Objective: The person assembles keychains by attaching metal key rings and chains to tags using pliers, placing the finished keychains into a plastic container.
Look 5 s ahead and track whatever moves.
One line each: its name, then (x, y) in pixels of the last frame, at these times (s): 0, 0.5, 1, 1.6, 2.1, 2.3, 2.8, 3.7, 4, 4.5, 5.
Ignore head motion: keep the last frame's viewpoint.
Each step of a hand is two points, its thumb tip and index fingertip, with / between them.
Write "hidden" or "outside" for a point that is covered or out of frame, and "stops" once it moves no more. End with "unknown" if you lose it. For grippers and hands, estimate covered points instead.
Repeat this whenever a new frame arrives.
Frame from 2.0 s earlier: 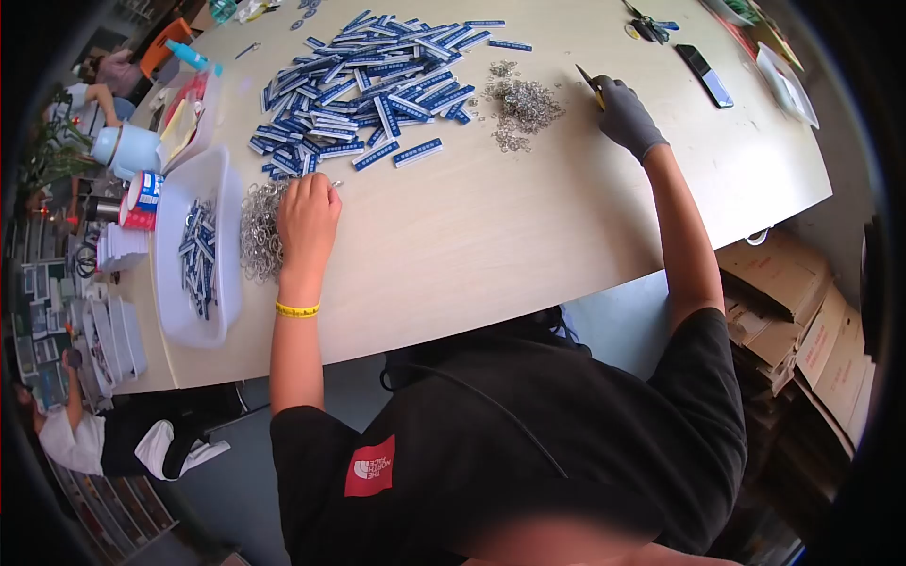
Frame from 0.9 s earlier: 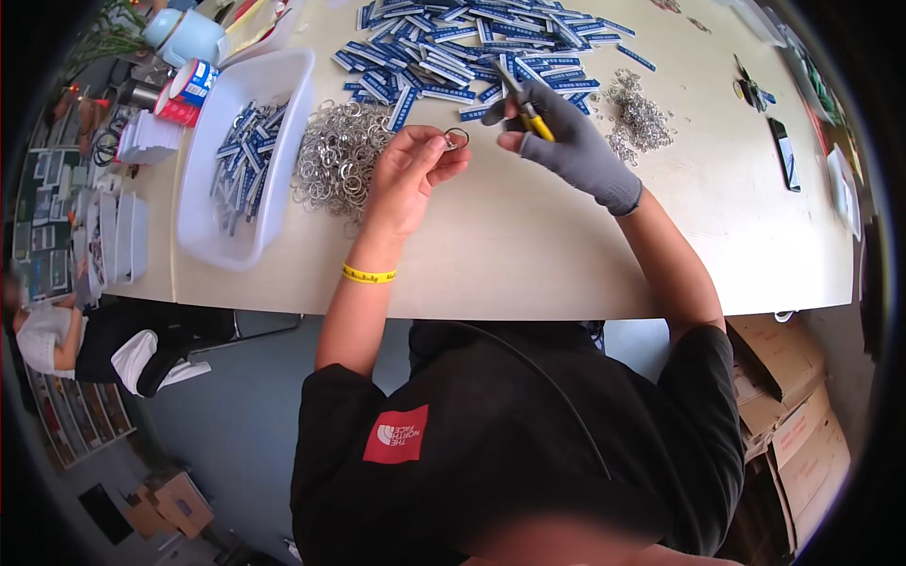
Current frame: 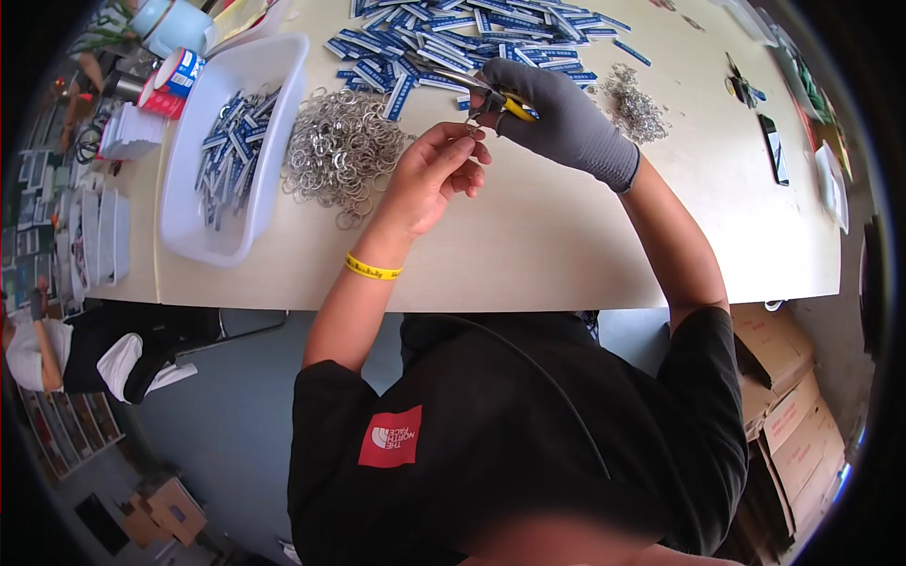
yellow-handled pliers: (494, 95) (472, 154) (561, 155) (691, 84) (603, 31) (599, 33) (573, 13) (534, 140) (537, 143) (532, 157) (533, 153)
metal key ring: (474, 129) (479, 143) (483, 155) (491, 149) (491, 151) (491, 155) (494, 145) (481, 170) (500, 164) hidden hidden
left hand: (466, 143)/(481, 134) (445, 142)/(472, 144) (470, 142)/(484, 148) (491, 152)/(499, 160) (484, 141)/(495, 152) (487, 144)/(498, 155) (493, 147)/(503, 154) (501, 165)/(500, 161) (501, 169)/(501, 164) stops
right hand: (487, 119)/(481, 95) (491, 165)/(481, 144) (563, 167)/(562, 145) (688, 74)/(678, 69) (597, 35)/(598, 31) (594, 36)/(595, 32) (567, 17)/(576, 18) (521, 160)/(515, 135) (522, 164)/(518, 153) (520, 175)/(516, 164) (520, 174)/(515, 170)

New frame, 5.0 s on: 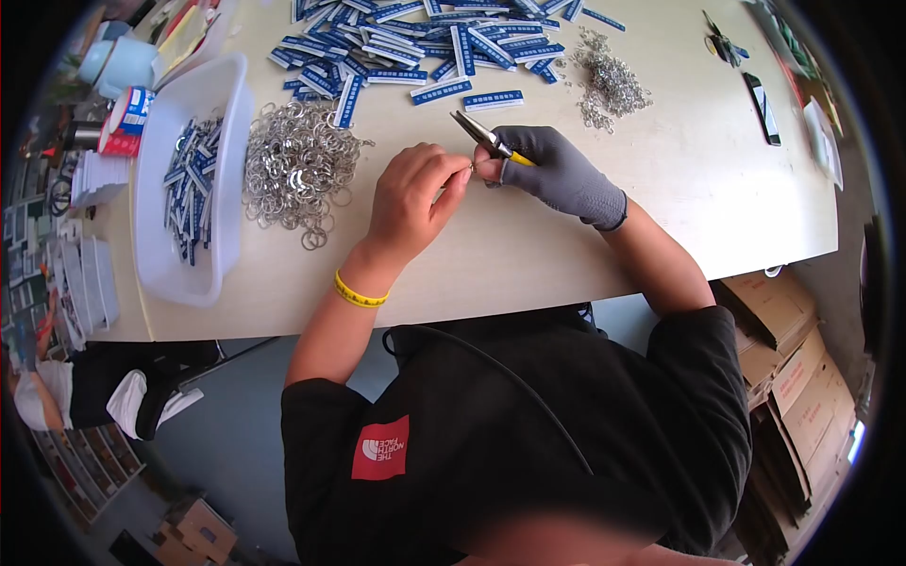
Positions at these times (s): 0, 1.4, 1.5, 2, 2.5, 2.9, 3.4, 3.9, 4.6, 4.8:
yellow-handled pliers: (498, 146) (512, 109) (516, 115) (511, 120) (539, 111) (497, 169) (490, 175) (484, 169) (487, 162) (487, 160)
blue and white tag: (493, 100) (496, 128) (497, 126) (490, 138) (431, 167) (447, 174) (448, 176) (445, 162) (428, 147) (424, 146)
left hand: (464, 173)/(463, 167) (457, 173)/(451, 175) (455, 176)/(447, 178) (456, 176)/(452, 175) (414, 168)/(411, 163) (434, 176)/(433, 170) (439, 180)/(436, 172) (444, 173)/(431, 167) (437, 163)/(435, 163) (439, 162)/(437, 163)
right hand: (485, 171)/(481, 167) (503, 126)/(490, 121) (501, 132)/(488, 125) (489, 142)/(482, 123) (530, 140)/(501, 103) (500, 185)/(472, 147) (499, 191)/(472, 155) (495, 186)/(473, 150) (509, 182)/(474, 135) (513, 175)/(478, 136)

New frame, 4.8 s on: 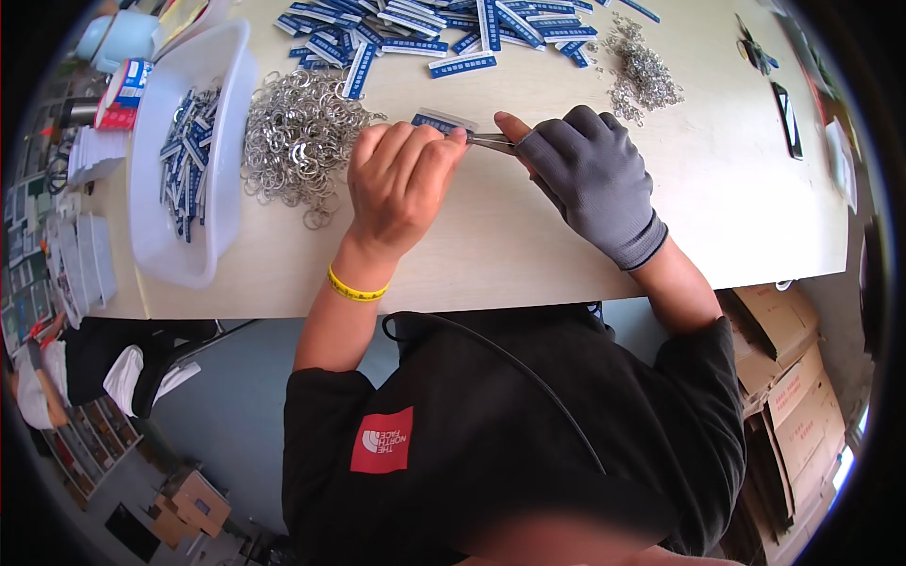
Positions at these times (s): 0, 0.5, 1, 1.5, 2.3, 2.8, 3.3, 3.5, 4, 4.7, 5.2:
yellow-handled pliers: (512, 144) (534, 135) (576, 102) (547, 124) (551, 133) (553, 132) (553, 136) (520, 125) (484, 152) (465, 207) (627, 62)
metal key ring: hidden hidden hidden hidden hidden (340, 93) (358, 123) (442, 143) (461, 174) (472, 162) (480, 154)
blue and white tag: (443, 123) (426, 111) hidden hidden hidden hidden hidden hidden hidden hidden hidden
left hand: (459, 143)/(458, 144) (421, 121)/(412, 117) (172, 145)/(157, 129) (365, 221)/(366, 217) (368, 137)/(367, 134) (325, 98)/(323, 97) (338, 124)/(345, 115) (419, 147)/(422, 136) (448, 190)/(431, 177) (467, 162)/(495, 157) (473, 138)/(496, 137)
right hand: (540, 163)/(504, 117) (539, 186)/(495, 125) (595, 103)/(528, 88) (568, 130)/(514, 120) (563, 137)/(512, 118) (567, 141)/(514, 126) (556, 157)/(509, 134) (501, 158)/(480, 134) (479, 174)/(471, 158) (510, 205)/(498, 189) (630, 69)/(626, 57)

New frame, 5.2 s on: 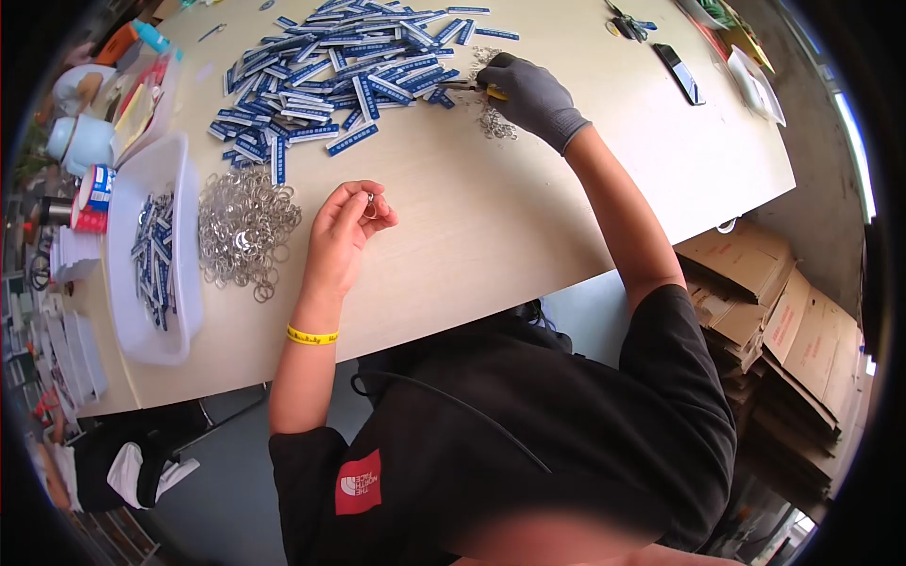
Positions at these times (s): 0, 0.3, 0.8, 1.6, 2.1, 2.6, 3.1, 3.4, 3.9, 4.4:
yellow-handled pliers: (484, 88) (476, 89) (473, 83) (408, 176) (435, 179) (517, 128) (414, 180) (414, 189) (418, 191) (414, 182)
metal key ring: (369, 207) (369, 209) (361, 194) (379, 214) (379, 222) hidden hidden hidden hidden (390, 214)
left hand: (361, 196)/(380, 190) (361, 197)/(382, 193) (353, 193)/(374, 186) (392, 213)/(385, 195) (402, 216)/(402, 220) (388, 205)/(401, 219) (383, 200)/(396, 218) (391, 203)/(404, 220) (394, 208)/(402, 224) (393, 214)/(389, 215)
right hand: (488, 93)/(483, 84) (482, 93)/(478, 84) (472, 91)/(472, 75) (401, 205)/(397, 196) (443, 188)/(435, 172) (517, 133)/(521, 124) (407, 206)/(405, 200) (408, 211)/(403, 203) (409, 212)/(408, 199) (401, 207)/(403, 201)

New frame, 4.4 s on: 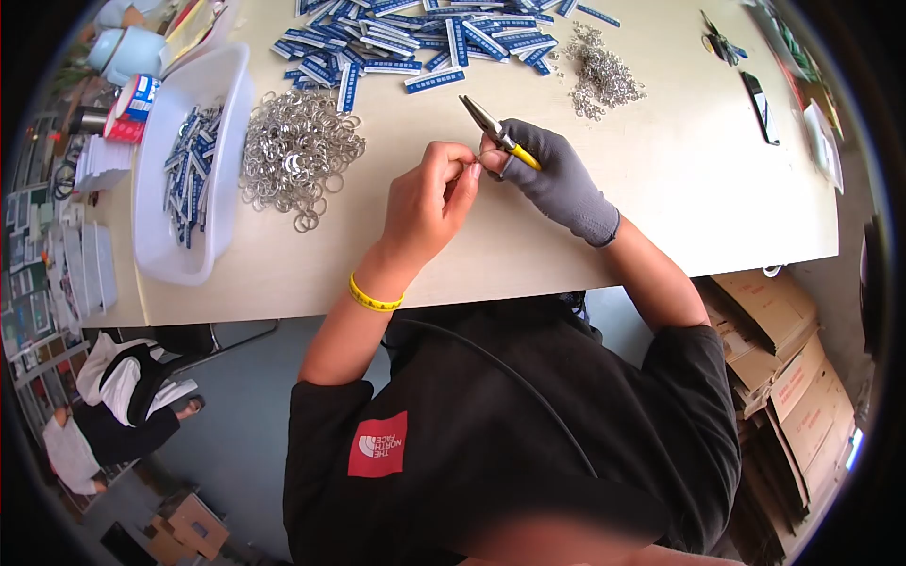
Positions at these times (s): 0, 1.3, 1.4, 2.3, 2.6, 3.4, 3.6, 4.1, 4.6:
yellow-handled pliers: (503, 139) (499, 97) (497, 103) (493, 156) (489, 157) (483, 161) (484, 159) (483, 152) (496, 158)
metal key ring: (470, 166) hidden hidden (434, 165) (427, 164) (428, 168) (427, 171) hidden hidden
blue and white tag: (433, 81) (473, 126) (467, 138) (437, 134) (439, 130) (434, 134) (435, 137) (427, 133) hidden
left hand: (473, 167)/(468, 167) (440, 162)/(438, 156) (436, 161)/(434, 156) (446, 162)/(435, 145) (429, 157)/(424, 151) (433, 160)/(426, 163) (434, 159)/(428, 164) (429, 153)/(422, 154) (220, 107)/(216, 88)
right hand: (484, 161)/(485, 156) (482, 114)/(465, 115) (500, 115)/(486, 119) (504, 170)/(499, 143) (503, 169)/(495, 143) (501, 176)/(494, 150) (498, 171)/(495, 149) (495, 165)/(483, 142) (501, 171)/(496, 153)

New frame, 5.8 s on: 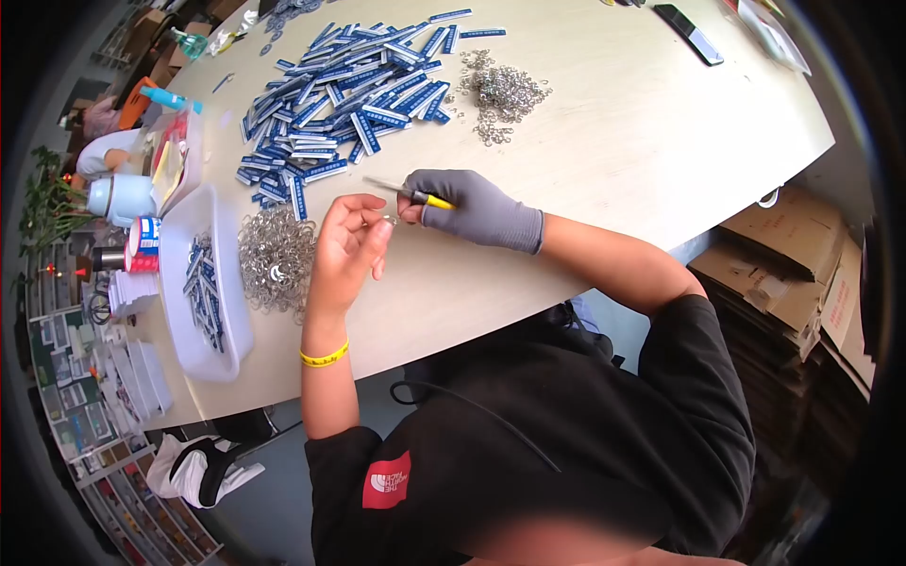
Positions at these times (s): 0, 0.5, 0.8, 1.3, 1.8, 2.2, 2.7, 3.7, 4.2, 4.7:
yellow-handled pliers: (416, 195) (469, 87) (454, 100) (412, 146) (408, 174) (410, 196) (413, 195) (390, 126) (366, 122) (423, 187)
metal key ring: (388, 219) (392, 223) (378, 219) (372, 216) (375, 221) (380, 236) (383, 241) (352, 240) (332, 242) hidden
blue and white tag: (364, 132) (364, 132) (364, 132) (364, 132) (364, 132) (364, 132) (364, 132) (364, 132) (383, 166) (409, 212)
left hand: (381, 226)/(382, 213) (393, 224)/(394, 223) (376, 221)/(379, 220) (372, 221)/(376, 217) (382, 222)/(382, 218) (389, 228)/(382, 226) (388, 233)/(383, 230) (367, 225)/(358, 225) (344, 224)/(333, 223) (377, 226)/(371, 224)
right hand: (410, 219)/(407, 204) (473, 93)/(466, 84) (456, 106)/(450, 98) (404, 166)/(408, 164) (393, 195)/(388, 189) (392, 228)/(394, 210) (393, 221)/(396, 207) (375, 146)/(381, 125) (359, 136)/(358, 115) (429, 205)/(420, 199)

